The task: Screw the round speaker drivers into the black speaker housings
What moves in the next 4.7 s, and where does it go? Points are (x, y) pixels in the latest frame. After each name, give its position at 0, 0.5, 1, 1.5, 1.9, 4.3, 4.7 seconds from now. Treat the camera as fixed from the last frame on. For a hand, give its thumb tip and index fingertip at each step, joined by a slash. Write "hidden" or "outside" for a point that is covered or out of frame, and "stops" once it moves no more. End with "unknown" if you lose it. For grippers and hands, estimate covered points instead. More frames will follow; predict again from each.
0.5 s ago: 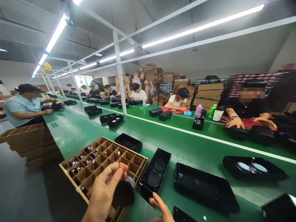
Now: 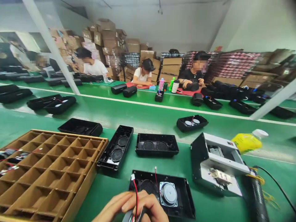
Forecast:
round silver speaker driver: (169, 194) (169, 194) (169, 191) (170, 191) (170, 191) (187, 196) (187, 196)
round silver speaker driver: (95, 193) (127, 192) (150, 191) (151, 192) (150, 190) hidden (172, 189)
black speaker housing: (160, 194) (160, 194) (161, 192) (161, 195) (160, 195) (159, 196) (165, 192)
black electric screwdriver with yellow bands: (255, 197) (255, 197) (255, 197) (255, 197) (255, 197) hidden outside

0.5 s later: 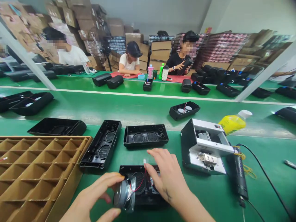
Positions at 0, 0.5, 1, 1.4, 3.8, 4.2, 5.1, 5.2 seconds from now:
round silver speaker driver: (156, 184) (158, 181) (160, 181) (159, 181) (171, 185) stops
round silver speaker driver: (113, 190) (139, 185) (141, 184) (140, 183) hidden (153, 180) stops
black speaker housing: (144, 185) (149, 185) (150, 186) (150, 186) (150, 186) (154, 183) (156, 186) (157, 187)
black electric screwdriver with yellow bands: (238, 173) (238, 173) (238, 173) (238, 173) hidden outside (295, 181) (280, 182)
right hand: (146, 165)/(145, 155) (164, 180)/(159, 181) (168, 188)/(162, 187) (167, 187)/(162, 186) unknown

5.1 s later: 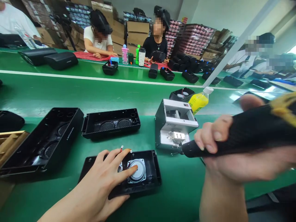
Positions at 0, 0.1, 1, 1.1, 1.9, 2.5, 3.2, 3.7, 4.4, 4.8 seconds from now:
black electric screwdriver with yellow bands: (247, 131) (238, 134) (175, 124) (173, 124) (165, 129) (257, 114) (262, 119) (240, 130) (140, 131) (134, 126)
left hand: (120, 187)/(136, 169) (122, 189)/(137, 169) (123, 186)/(137, 169) (124, 186)/(137, 169) (121, 184)/(137, 168) (119, 185)/(138, 169) (111, 191)/(132, 174) (106, 193)/(132, 175) (116, 197)/(131, 174) (117, 196)/(130, 172)

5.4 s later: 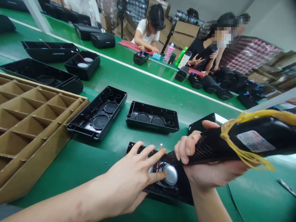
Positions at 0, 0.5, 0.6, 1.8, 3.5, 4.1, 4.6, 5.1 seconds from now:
black speaker housing: (158, 175) (158, 173) (159, 173) (165, 176) (163, 178) (163, 179) stops
black electric screwdriver with yellow bands: (236, 142) (230, 150) (230, 151) outside hidden (246, 135) (232, 134) (214, 137)
left hand: (149, 191)/(166, 174) (150, 192)/(166, 174) (150, 193)/(167, 174) (156, 186)/(170, 176) (145, 177)/(156, 164) (148, 177)/(156, 164) (150, 177)/(158, 164) (150, 175)/(157, 166)
right hand: (269, 159)/(207, 123) (223, 155)/(190, 139) (227, 157)/(190, 139) unknown

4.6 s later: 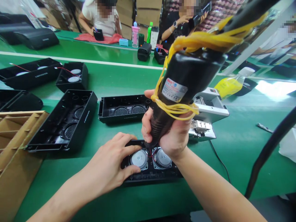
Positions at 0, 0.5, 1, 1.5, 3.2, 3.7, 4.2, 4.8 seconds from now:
black speaker housing: (150, 164) (149, 164) (149, 164) (150, 163) hidden (162, 167) (155, 166) (150, 167)
black electric screwdriver with yellow bands: (173, 96) (160, 105) (153, 115) hidden outside outside (267, 108) (158, 103)
right hand: (190, 104)/(146, 94) (173, 125)/(138, 117) (174, 128)/(145, 137) unknown

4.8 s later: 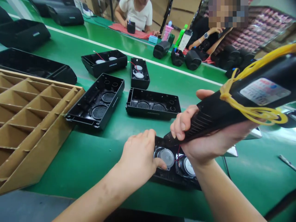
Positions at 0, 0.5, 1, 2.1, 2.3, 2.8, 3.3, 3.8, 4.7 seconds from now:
black speaker housing: (174, 164) (174, 165) (175, 164) (185, 159) (189, 160) (199, 163) (210, 166) (193, 162) (189, 163)
black electric screwdriver with yellow bands: (231, 105) (222, 106) (214, 107) hidden hidden hidden outside hidden outside
left hand: (162, 163)/(153, 146) (163, 163)/(153, 146) (163, 165)/(154, 144) (152, 150)/(165, 146) unknown
right hand: (292, 108)/(200, 93) (276, 111)/(192, 96) (242, 121)/(180, 107) unknown

